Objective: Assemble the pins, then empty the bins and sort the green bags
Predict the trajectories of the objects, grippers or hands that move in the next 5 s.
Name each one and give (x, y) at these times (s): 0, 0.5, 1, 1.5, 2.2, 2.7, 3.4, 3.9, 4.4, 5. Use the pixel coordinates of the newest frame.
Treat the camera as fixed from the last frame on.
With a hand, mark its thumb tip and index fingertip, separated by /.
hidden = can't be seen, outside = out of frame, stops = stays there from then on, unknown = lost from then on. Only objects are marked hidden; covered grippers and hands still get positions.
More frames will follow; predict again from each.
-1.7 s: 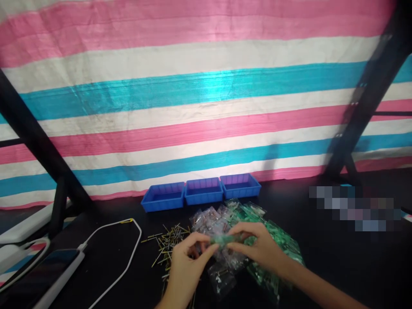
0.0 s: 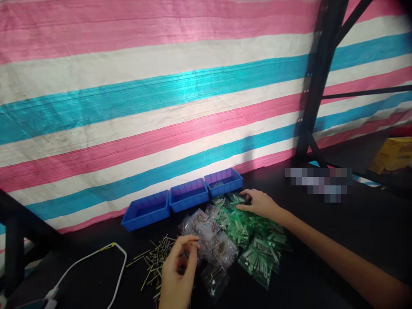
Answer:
small green plastic bag: (237, 202) (230, 206) (217, 237) (210, 244) (216, 252) (218, 213) (217, 184) stops
small green plastic bag: hidden hidden hidden hidden hidden hidden hidden (232, 207) (231, 209) (220, 211)
left hand: (199, 247)/(198, 243) (207, 256)/(211, 256) (210, 253)/(205, 237) (209, 252)/(209, 254) (202, 260)/(213, 264) (196, 250)/(195, 235) (187, 247)/(191, 239) (193, 246)/(196, 242) (193, 245)/(196, 244) (201, 249)/(202, 238)
right hand: (238, 207)/(241, 196) (236, 201)/(235, 200) (220, 228)/(219, 227) (216, 245)/(213, 233) (230, 246)/(230, 268) (224, 216)/(230, 215) (220, 178)/(218, 177) (235, 214)/(236, 199) (234, 215)/(233, 201) (230, 210)/(227, 209)

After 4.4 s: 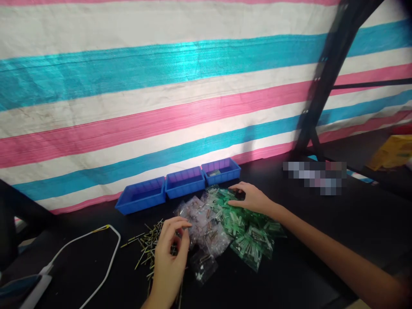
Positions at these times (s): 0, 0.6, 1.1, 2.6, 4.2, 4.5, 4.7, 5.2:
small green plastic bag: (227, 197) (217, 198) (211, 232) (233, 164) (217, 173) (218, 173) (225, 171) (225, 171)
left hand: (187, 230)/(190, 230) (195, 234)/(197, 224) (203, 241)/(203, 235) (197, 239)/(196, 227) unknown
right hand: (230, 203)/(229, 190) (226, 198)/(223, 197) (216, 239)/(209, 229) (240, 164)/(237, 165) (215, 172)/(222, 172) (221, 172)/(222, 170) (233, 175)/(229, 166) (244, 209)/(234, 195)

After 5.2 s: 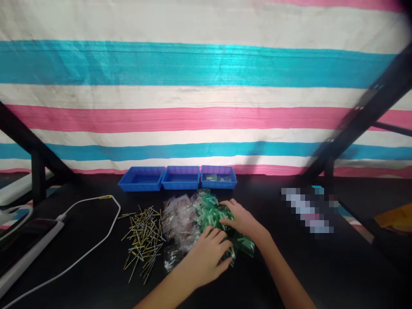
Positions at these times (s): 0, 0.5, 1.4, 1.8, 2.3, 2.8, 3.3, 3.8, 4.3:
small green plastic bag: hidden hidden hidden hidden (216, 205) (215, 199) (198, 204) (200, 202) (225, 167)
left hand: (232, 261)/(234, 251) (225, 251)/(234, 249) (226, 254)/(235, 252) (221, 239)/(230, 237) (202, 215)/(208, 213) (198, 207)/(200, 203) (198, 209)/(195, 209) (191, 206)/(193, 204) (189, 205)/(195, 205)
right hand: (225, 222)/(221, 205) (212, 178)/(218, 184) (228, 183)/(225, 181) (229, 210)/(225, 193) (226, 220)/(224, 210) (220, 199)/(222, 199) (204, 206)/(203, 201) (209, 196)/(206, 201) (231, 166)/(229, 166)

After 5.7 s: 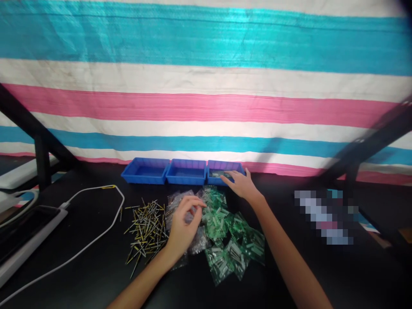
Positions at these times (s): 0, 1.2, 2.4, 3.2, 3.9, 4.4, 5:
small green plastic bag: (217, 215) (220, 206) (205, 191) (228, 173) stops
small green plastic bag: (255, 245) (255, 245) (255, 245) (255, 245) (255, 245) (236, 212) (216, 209)
left hand: (201, 207)/(207, 209) (204, 213)/(209, 218) (199, 205)/(201, 206) (197, 204)/(203, 209) (207, 215)/(211, 224) (209, 216)/(212, 211) (211, 213)/(210, 213)
right hand: (222, 177)/(224, 174) (220, 211)/(218, 192) (213, 193)/(212, 191) (234, 172)/(234, 172) (257, 253)/(251, 226) (230, 217)/(235, 210) (220, 217)/(220, 206)

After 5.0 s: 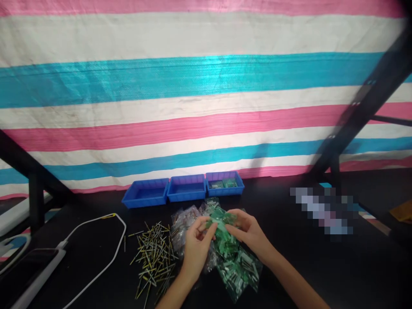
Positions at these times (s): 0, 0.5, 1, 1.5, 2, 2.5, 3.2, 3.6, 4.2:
small green plastic bag: (222, 220) (221, 216) (219, 182) (216, 182) (218, 184) (218, 184) (218, 184) (218, 184) hidden
small green plastic bag: hidden hidden (238, 220) (238, 220) (239, 214) (238, 206) (216, 219) (212, 217) (229, 181)
left hand: (218, 224)/(216, 224) (215, 224)/(216, 224) (210, 221)/(213, 220) (213, 223)/(217, 225) (217, 226)/(221, 231) (218, 227)/(221, 232) (214, 223)/(213, 224) (206, 220)/(206, 215) (208, 222)/(209, 216)
right hand: (226, 226)/(225, 216) (227, 222)/(225, 216) (223, 175)/(222, 172) (215, 177)/(213, 174) (234, 219)/(232, 205) (231, 210)/(235, 202) (220, 223)/(218, 213) (218, 217)/(217, 213) (234, 177)/(234, 170)

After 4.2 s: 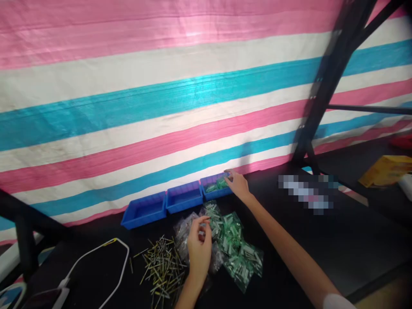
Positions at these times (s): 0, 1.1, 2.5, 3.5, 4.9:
small green plastic bag: (230, 225) (234, 227) (209, 216) (213, 186) (214, 188)
right hand: (227, 178)/(225, 172) (239, 229)/(230, 218) (216, 213)/(211, 214) (219, 184)/(216, 178) (221, 205)/(223, 204)

